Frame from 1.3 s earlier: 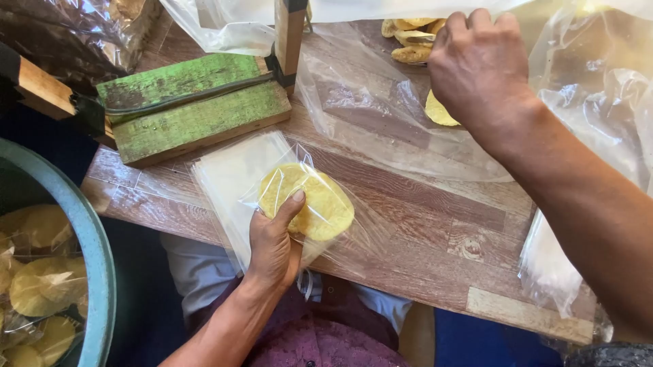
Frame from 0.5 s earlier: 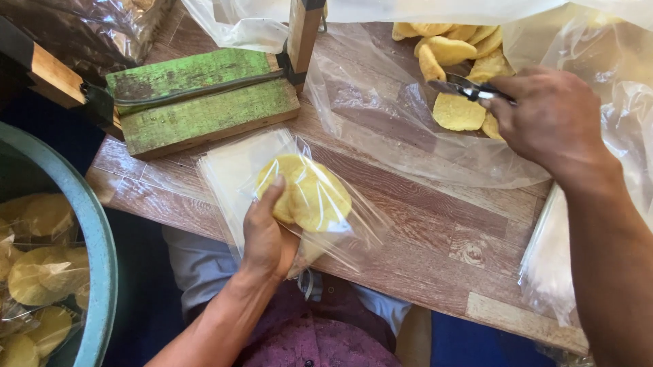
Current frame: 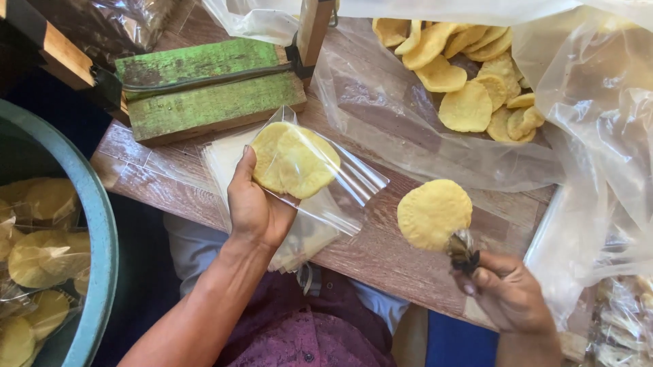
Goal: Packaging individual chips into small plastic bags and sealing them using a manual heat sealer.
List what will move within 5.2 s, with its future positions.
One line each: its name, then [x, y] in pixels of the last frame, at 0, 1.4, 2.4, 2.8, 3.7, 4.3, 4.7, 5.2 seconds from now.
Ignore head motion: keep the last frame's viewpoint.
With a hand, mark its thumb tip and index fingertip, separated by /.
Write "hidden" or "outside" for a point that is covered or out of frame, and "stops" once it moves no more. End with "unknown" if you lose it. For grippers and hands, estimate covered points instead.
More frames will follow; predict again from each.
metal tongs with black band: [464, 255] [422, 234] [483, 225] [437, 176] [431, 155] stops
small clear bag with several chips: [306, 168] [318, 178] [304, 173] [327, 193] [356, 200] [362, 198] [363, 198] [347, 193]
round golden chip: [435, 214] [357, 213] [323, 179] [330, 201] [363, 207] [371, 200] [365, 204] [349, 188]
left hand: [250, 150]/[273, 133] [269, 147]/[296, 137] [286, 157]/[284, 148] [299, 166]/[313, 164] [306, 178]/[352, 208] [354, 219]/[344, 172] [343, 191]/[341, 186] [315, 149]/[301, 144]
right hand: [479, 278]/[457, 259] [440, 242]/[430, 225] [490, 249]/[500, 199] [441, 193]/[468, 163] [421, 190]/[418, 190] [437, 176]/[437, 170] [427, 181]/[427, 176] [410, 168]/[437, 150]

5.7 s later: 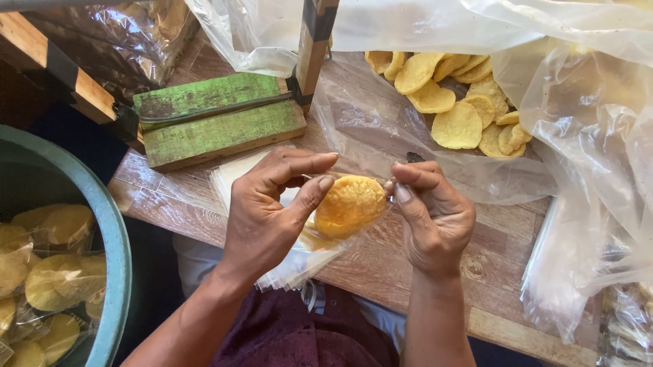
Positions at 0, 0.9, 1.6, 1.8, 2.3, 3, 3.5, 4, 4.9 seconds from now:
small clear bag with several chips: [346, 207] [329, 183] [253, 140] [239, 136] [210, 103] [209, 90] [206, 84] [202, 82] [199, 81]
round golden chip: [350, 204] [331, 181] [257, 134] [241, 128] [210, 94] [208, 75] [204, 69] [200, 66] [197, 63]
left hand: [331, 180]/[333, 159] [303, 153]/[302, 144] [197, 94]/[194, 105] [171, 89]/[180, 95] [124, 54]/[139, 66] [116, 38]/[133, 44] [108, 28]/[126, 36] [102, 24]/[120, 31] [98, 25]/[114, 34]
right hand: [400, 188]/[398, 171] [373, 165]/[377, 155] [305, 91]/[311, 95] [297, 88]/[288, 87] [269, 54]/[272, 61] [265, 32]/[266, 37] [263, 27]/[263, 31] [261, 24]/[261, 28] [255, 17]/[256, 23]

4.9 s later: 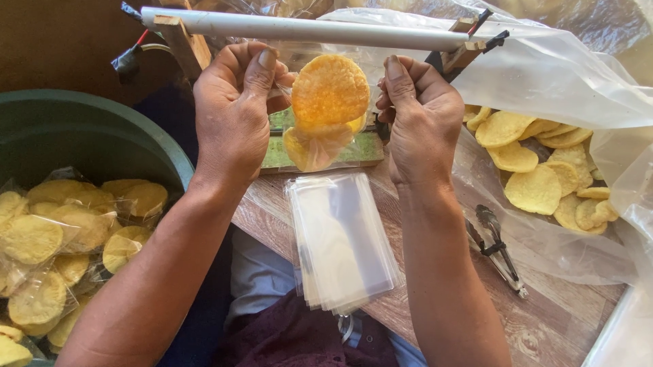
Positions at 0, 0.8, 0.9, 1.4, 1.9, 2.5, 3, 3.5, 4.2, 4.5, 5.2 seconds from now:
small clear bag with several chips: [328, 107] [326, 118] [328, 123] [371, 219] [422, 257] [416, 273] [423, 270] [367, 214] [325, 138] [322, 118] [324, 111]
round golden chip: [331, 92] [326, 105] [328, 113] [369, 216] [422, 258] [422, 266] [434, 253] [372, 202] [331, 121] [327, 98] [330, 89]
left hand: [269, 52]/[276, 59] [264, 72]/[264, 75] [262, 84]/[265, 88] [315, 194]/[307, 190] [406, 232]/[402, 233] [411, 220]/[404, 228] [417, 242]/[417, 224] [335, 170]/[333, 175] [284, 80]/[286, 88] [278, 55]/[282, 65] [277, 46]/[279, 56]
right hand: [391, 62]/[387, 66] [381, 74]/[379, 72] [382, 83]/[379, 82] [431, 205]/[420, 197] [448, 262]/[445, 227] [509, 284]/[495, 233] [452, 273]/[440, 237] [420, 198]/[423, 155] [384, 87]/[381, 88] [385, 67]/[380, 67] [387, 56]/[382, 56]

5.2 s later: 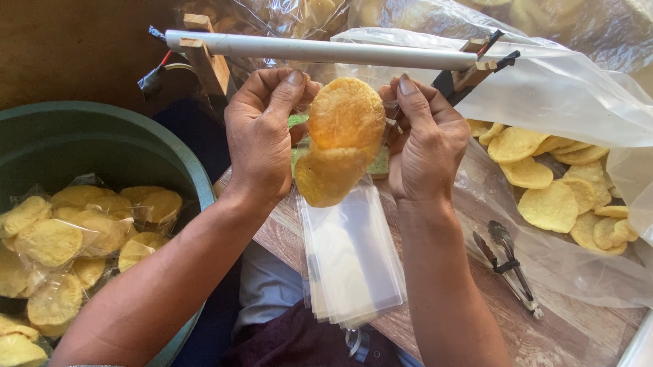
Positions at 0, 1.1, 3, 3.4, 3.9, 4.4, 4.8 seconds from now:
small clear bag with several chips: [341, 135] [337, 188] hidden hidden hidden hidden hidden
round golden chip: [347, 114] [341, 177] hidden hidden hidden hidden hidden
left hand: [297, 74]/[299, 83] [308, 139]/[305, 138] unknown
right hand: [404, 83]/[399, 83] [403, 149]/[398, 143] [413, 282]/[427, 260] [360, 335]/[372, 288] [383, 318]/[382, 312] [398, 302]/[411, 289] [398, 307]/[409, 304]

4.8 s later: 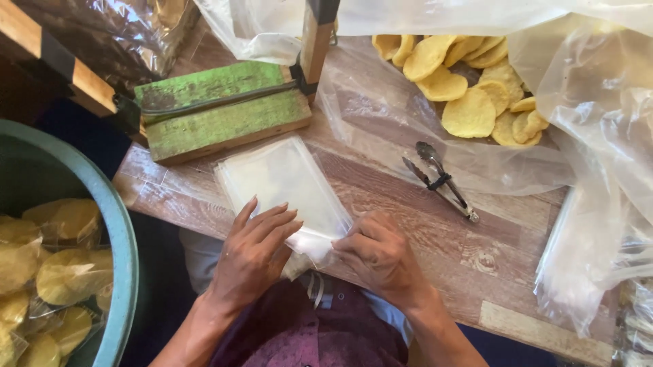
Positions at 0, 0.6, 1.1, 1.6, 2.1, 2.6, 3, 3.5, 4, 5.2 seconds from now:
metal tongs with black band: [442, 182] [442, 182] [442, 182] [442, 182] [442, 182] [442, 182] [442, 184] [490, 170] [455, 140] [500, 357]
small clear plastic bag: [289, 199] [340, 224] [321, 209] [305, 230] [319, 211] [340, 195] [350, 194] [352, 195] [352, 198] [439, 154]
round pale yellow chip: [443, 85] [443, 85] [443, 85] [443, 85] [443, 85] [443, 85] [443, 85] [443, 85] [443, 85] [443, 294]
left hand: [293, 240]/[300, 225] [304, 267]/[285, 202] [342, 249]/[328, 209] [307, 250]/[312, 238] [311, 246]/[312, 245] [326, 242]/[325, 258] [336, 240]/[346, 229] [347, 243]/[351, 231] [344, 246]/[348, 233] [424, 233]/[429, 213]
right hand: [331, 253]/[340, 247] [406, 234]/[418, 235] [335, 240]/[355, 253] [322, 255]/[339, 255] [333, 240]/[342, 234] [349, 228]/[354, 222] [436, 204]/[468, 174] [487, 193]/[487, 186] [459, 142]/[450, 147] outside/[483, 352]

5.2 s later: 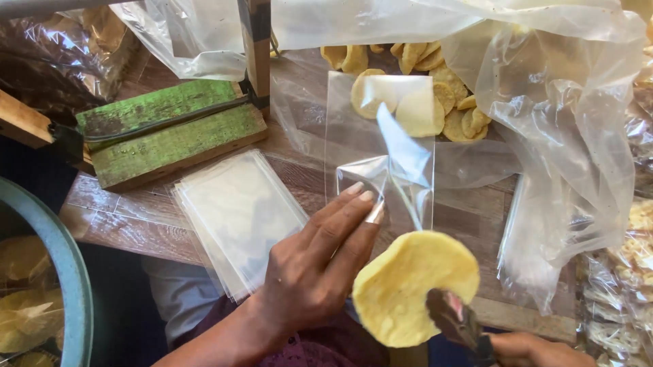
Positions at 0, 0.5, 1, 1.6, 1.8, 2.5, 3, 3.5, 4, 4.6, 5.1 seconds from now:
metal tongs with black band: [474, 342] [405, 294] [414, 274] [392, 260] [391, 252] [384, 234] [359, 258] [408, 212] [468, 132] [444, 148] [483, 166]
small clear plastic bag: [381, 153] [354, 167] [343, 168] [348, 159] [355, 170] [355, 191] [321, 228] [279, 204] [278, 216] [288, 221] [289, 226]
round pale yellow chip: [415, 288] [361, 253] [391, 222] [370, 211] [368, 201] [355, 185] [309, 226] [255, 205] [252, 218] [264, 220] [262, 224]
left hand: [374, 230]/[375, 210] [333, 218]/[358, 193] [355, 249]/[364, 203] [363, 264]/[370, 214] [375, 274]/[380, 226] [394, 305]/[383, 283] [308, 212]/[314, 210] [251, 196]/[255, 188] [245, 211]/[247, 197] [259, 213]/[264, 203] [261, 215]/[266, 208]
right hand: [477, 356]/[458, 340] [422, 314]/[408, 309] [420, 294]/[415, 283] [400, 279]/[394, 273] [396, 267]/[393, 262] [394, 255]/[390, 244] [370, 275]/[366, 259] [423, 234]/[415, 219] [471, 141]/[477, 145] [452, 155]/[451, 171] [481, 170]/[496, 171]

